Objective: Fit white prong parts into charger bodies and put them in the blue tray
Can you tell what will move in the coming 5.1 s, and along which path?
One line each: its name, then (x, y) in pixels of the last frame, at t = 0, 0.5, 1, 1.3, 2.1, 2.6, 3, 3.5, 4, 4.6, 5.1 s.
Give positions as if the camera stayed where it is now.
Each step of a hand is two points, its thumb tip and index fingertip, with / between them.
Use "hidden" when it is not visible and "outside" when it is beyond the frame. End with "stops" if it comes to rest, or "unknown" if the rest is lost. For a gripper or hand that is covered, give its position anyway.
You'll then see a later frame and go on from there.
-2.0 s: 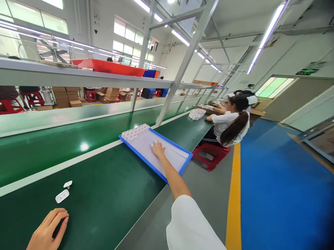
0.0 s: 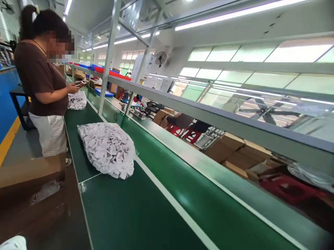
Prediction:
white prong part: (182, 247) (182, 247) (180, 249) outside outside outside outside outside outside outside hidden
white prong part: (194, 248) (194, 248) outside outside hidden hidden hidden hidden hidden hidden hidden
handful of white prong parts: hidden hidden hidden hidden hidden hidden hidden (120, 153) (120, 147) (161, 213) outside

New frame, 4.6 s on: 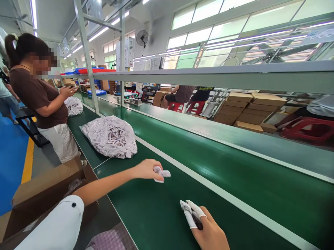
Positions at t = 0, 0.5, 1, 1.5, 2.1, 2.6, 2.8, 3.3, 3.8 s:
handful of white prong parts: (162, 174) (174, 204) (171, 207) stops
handful of white prong parts: hidden hidden hidden hidden hidden (119, 138) (118, 137) (126, 128) (170, 191)
left hand: (163, 181)/(161, 172) (174, 190)/(177, 182) (122, 139)/(120, 134) (121, 141)/(120, 136) (121, 141)/(119, 135) (120, 141)/(119, 136) (120, 140)/(119, 136) (130, 133)/(130, 130) (172, 187)/(174, 180)
right hand: (191, 214)/(189, 214) (177, 212)/(182, 198) (175, 212)/(182, 194) (175, 212)/(180, 206) (177, 211)/(180, 209) (177, 212)/(179, 197) stops

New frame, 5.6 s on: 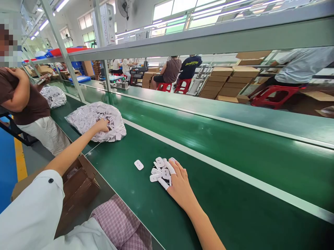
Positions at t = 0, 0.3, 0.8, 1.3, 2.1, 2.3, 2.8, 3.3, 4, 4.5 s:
handful of white prong parts: hidden hidden (109, 124) (106, 123) (120, 128) (143, 155) (153, 166) stops
left hand: (110, 129)/(109, 124) (109, 127)/(108, 122) (110, 128)/(108, 124) (109, 125)/(107, 121) (124, 127)/(123, 124) (143, 160)/(147, 156) (122, 128)/(125, 127) (106, 130)/(105, 127) (106, 131)/(105, 127) (108, 131)/(107, 128)
right hand: (163, 177)/(168, 181) (163, 177)/(165, 179) (164, 177)/(166, 177) (164, 176)/(163, 172) (165, 176)/(163, 169) (165, 177)/(163, 169) (163, 176)/(163, 169) (162, 176)/(163, 175) (163, 176)/(166, 179) (163, 176)/(162, 170)

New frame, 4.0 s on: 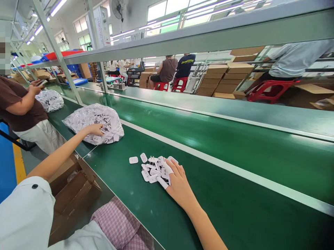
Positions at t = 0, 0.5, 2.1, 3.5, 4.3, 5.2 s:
handful of white prong parts: (103, 129) (103, 128) (97, 114) (136, 153) hidden hidden
white charger body: hidden hidden (320, 179) (247, 151) (137, 164) (151, 165)
left hand: (103, 133)/(103, 129) (106, 133)/(104, 130) (104, 117)/(101, 110) (140, 137)/(141, 143) (138, 170)/(148, 184) (157, 177)/(161, 172)
right hand: (161, 176)/(164, 179) (162, 176)/(161, 170) (162, 176)/(163, 175) (234, 152)/(253, 150) (141, 179)/(147, 167) (167, 158)/(166, 158)

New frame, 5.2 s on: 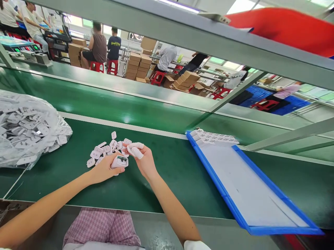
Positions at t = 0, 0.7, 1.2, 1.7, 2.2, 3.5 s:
white charger body: (120, 162) (121, 164) (122, 163) (121, 162) (121, 160) (125, 168)
white prong part: (128, 144) (126, 155) (127, 155) (125, 157) (124, 156) (120, 158)
left hand: (124, 167)/(125, 160) (124, 166)/(120, 154) (125, 165)/(122, 152) (124, 166)/(122, 153) (122, 157)/(120, 153) (117, 173)/(118, 162)
right hand: (130, 148)/(129, 148) (123, 154)/(122, 155) (128, 151)/(127, 155) (124, 154)/(126, 151) (120, 159)/(125, 152) (113, 182)/(116, 159)

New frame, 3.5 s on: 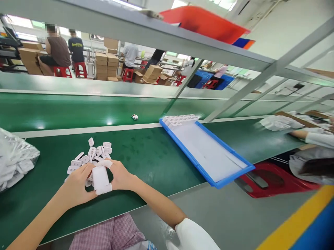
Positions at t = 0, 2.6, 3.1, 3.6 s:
white charger body: (101, 178) (184, 127) hidden hidden
white prong part: (99, 167) (184, 125) hidden hidden
white charger body: (135, 117) (135, 117) (135, 117) (81, 115)
right hand: (95, 196)/(95, 170) (183, 122)/(183, 122) (170, 112)/(172, 107) (87, 122)/(87, 118)

